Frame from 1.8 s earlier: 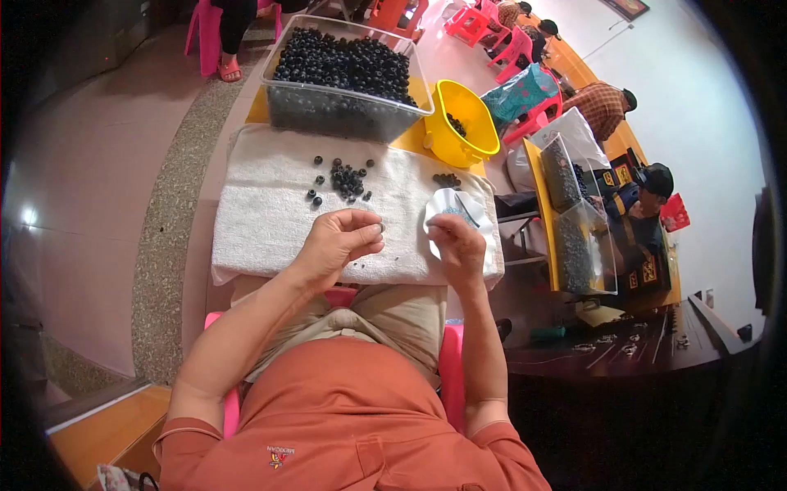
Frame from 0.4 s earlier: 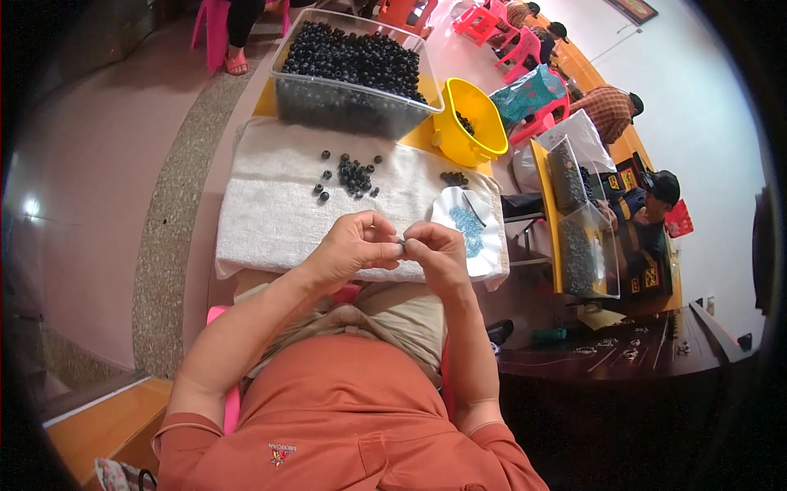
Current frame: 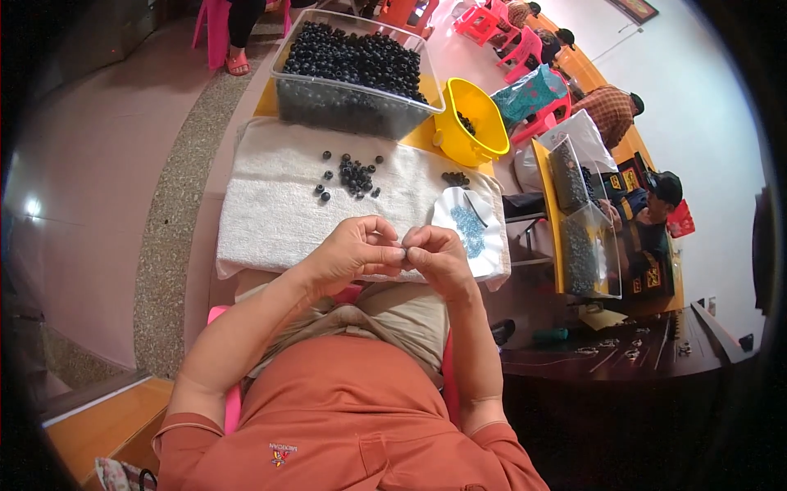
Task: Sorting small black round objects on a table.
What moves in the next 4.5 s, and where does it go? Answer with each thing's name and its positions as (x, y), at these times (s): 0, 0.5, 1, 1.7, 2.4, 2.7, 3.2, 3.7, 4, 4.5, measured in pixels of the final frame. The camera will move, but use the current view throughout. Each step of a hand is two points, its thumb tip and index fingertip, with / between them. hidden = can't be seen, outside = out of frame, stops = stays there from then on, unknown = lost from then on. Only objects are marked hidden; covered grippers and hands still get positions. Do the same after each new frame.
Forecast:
small black round cap: (405, 252) (382, 217) (358, 185) (364, 190) (369, 199) (370, 199) (371, 200) (377, 211) (383, 221) (383, 218)
small black round insert: hidden hidden hidden (389, 198) (397, 208) (396, 205) (397, 207) (391, 215) stops
left hand: (399, 251)/(396, 240) (374, 215)/(368, 212) (350, 184)/(348, 180) (356, 189)/(352, 186) (363, 197)/(357, 193) unknown
right hand: (411, 252)/(409, 248) (384, 242)/(385, 214) (381, 197)/(382, 188) (390, 201)/(391, 191) (403, 201)/(398, 201) (404, 203)/(397, 197) (404, 208)/(400, 202) (405, 213)/(399, 205) (395, 220)/(392, 212) (389, 223)/(388, 214)

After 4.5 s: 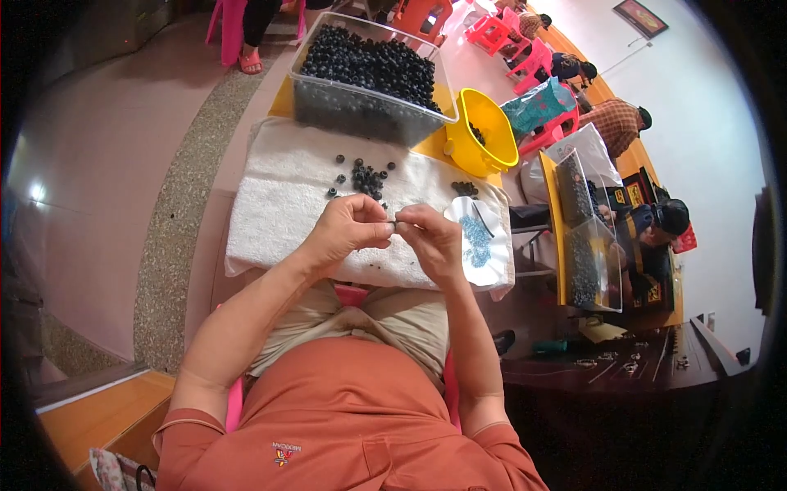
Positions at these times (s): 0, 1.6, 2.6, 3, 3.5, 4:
left hand: (390, 228)/(385, 222) (393, 234)/(387, 231) (372, 211)/(366, 210) (356, 198)/(350, 197) (354, 195)/(347, 193) (371, 205)/(369, 203)
right hand: (398, 229)/(398, 220) (393, 243)/(400, 222) (428, 201)/(430, 191) (387, 215)/(391, 204) (379, 207)/(383, 196) (377, 223)/(382, 209)

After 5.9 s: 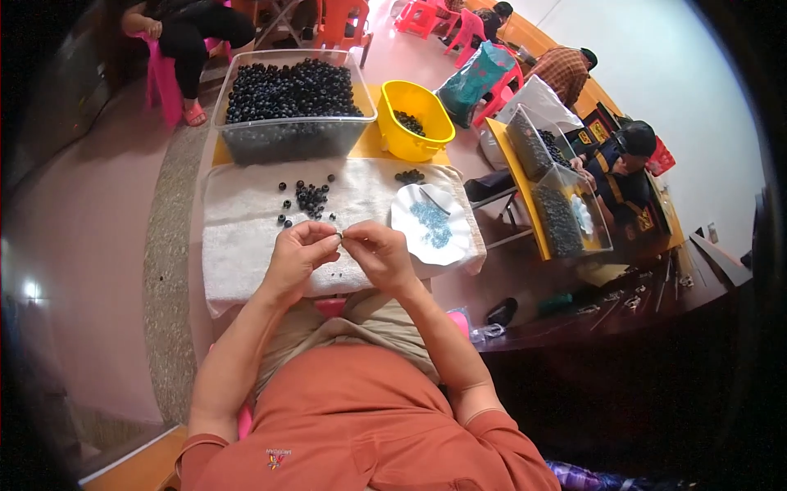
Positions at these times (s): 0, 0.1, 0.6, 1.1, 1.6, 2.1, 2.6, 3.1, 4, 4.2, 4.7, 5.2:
right hand: (347, 244)/(347, 235) (347, 244)/(346, 236) (348, 243)/(347, 236) (352, 240)/(352, 235) (352, 242)/(349, 234) (348, 244)/(345, 235) (350, 242)/(346, 236) (348, 244)/(345, 237) (376, 230)/(370, 225) (419, 226)/(415, 222) (427, 239)/(423, 239) (416, 224)/(413, 218)

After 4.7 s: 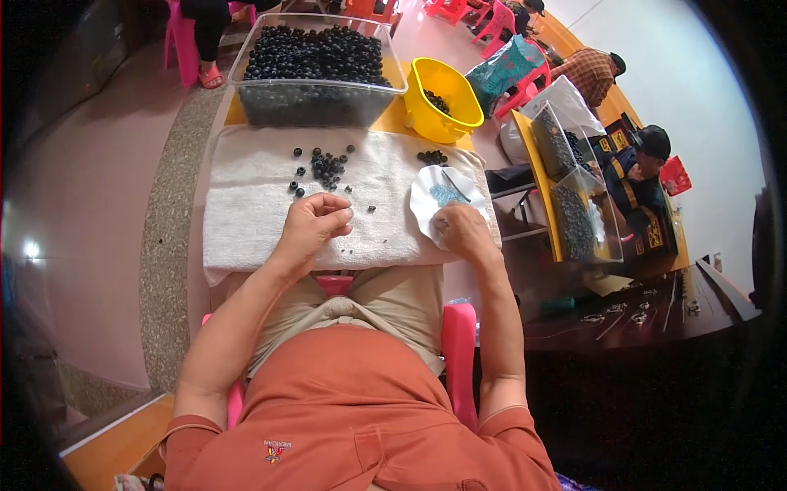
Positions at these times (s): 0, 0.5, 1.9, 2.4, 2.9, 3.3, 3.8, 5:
right hand: (443, 224)/(439, 223) (435, 207)/(432, 200) (370, 227)/(363, 209) (382, 211)/(375, 206) (378, 215)/(376, 212) (370, 199)/(368, 191) (369, 211)/(368, 202) (372, 217)/(369, 208)

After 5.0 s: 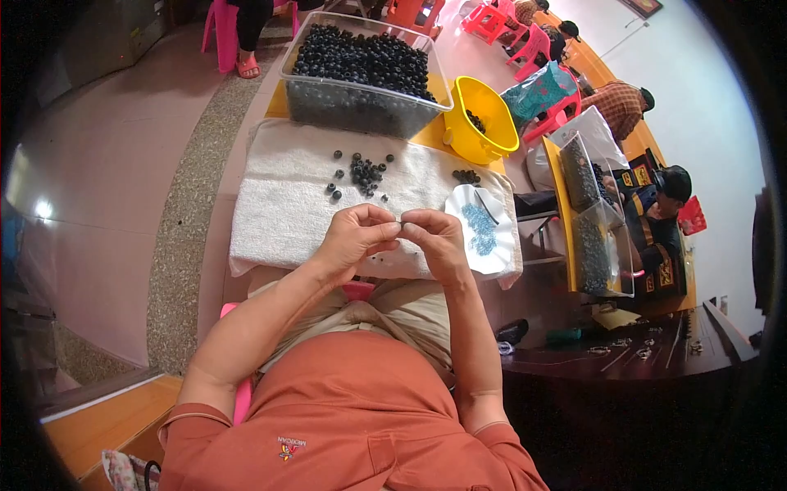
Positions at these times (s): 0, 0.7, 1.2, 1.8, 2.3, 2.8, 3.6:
right hand: (406, 228)/(403, 219) (407, 230)/(403, 221) (403, 232)/(404, 222) (393, 234)/(401, 213) (397, 233)/(403, 218) (400, 235)/(404, 212) (410, 221)/(419, 202)

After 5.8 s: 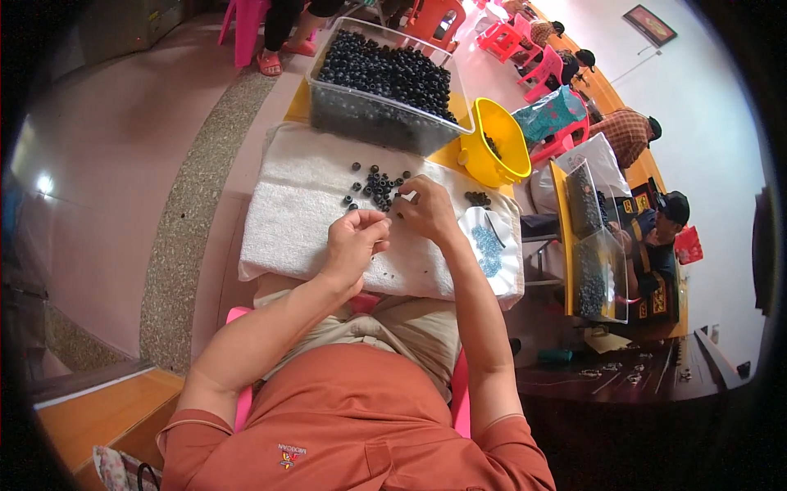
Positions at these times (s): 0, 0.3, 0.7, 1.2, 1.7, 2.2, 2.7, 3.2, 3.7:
small black round piece: hidden hidden (391, 184) (391, 184) (391, 211) (399, 224) (385, 211) (391, 219) (401, 230)
left hand: (386, 223)/(384, 220) (376, 214)/(375, 210) (375, 212)/(373, 207) (374, 211)/(372, 207) (384, 211)/(383, 208) (393, 222)/(392, 221) (381, 214)/(381, 211) (385, 218)/(384, 216) (393, 231)/(392, 226)
right hand: (401, 201)/(404, 190) (403, 196)/(402, 183) (400, 191)/(397, 180) (397, 192)/(394, 183) (393, 218)/(393, 207) (398, 236)/(397, 223) (408, 225)/(410, 217) (390, 237)/(394, 218) (401, 241)/(406, 227)

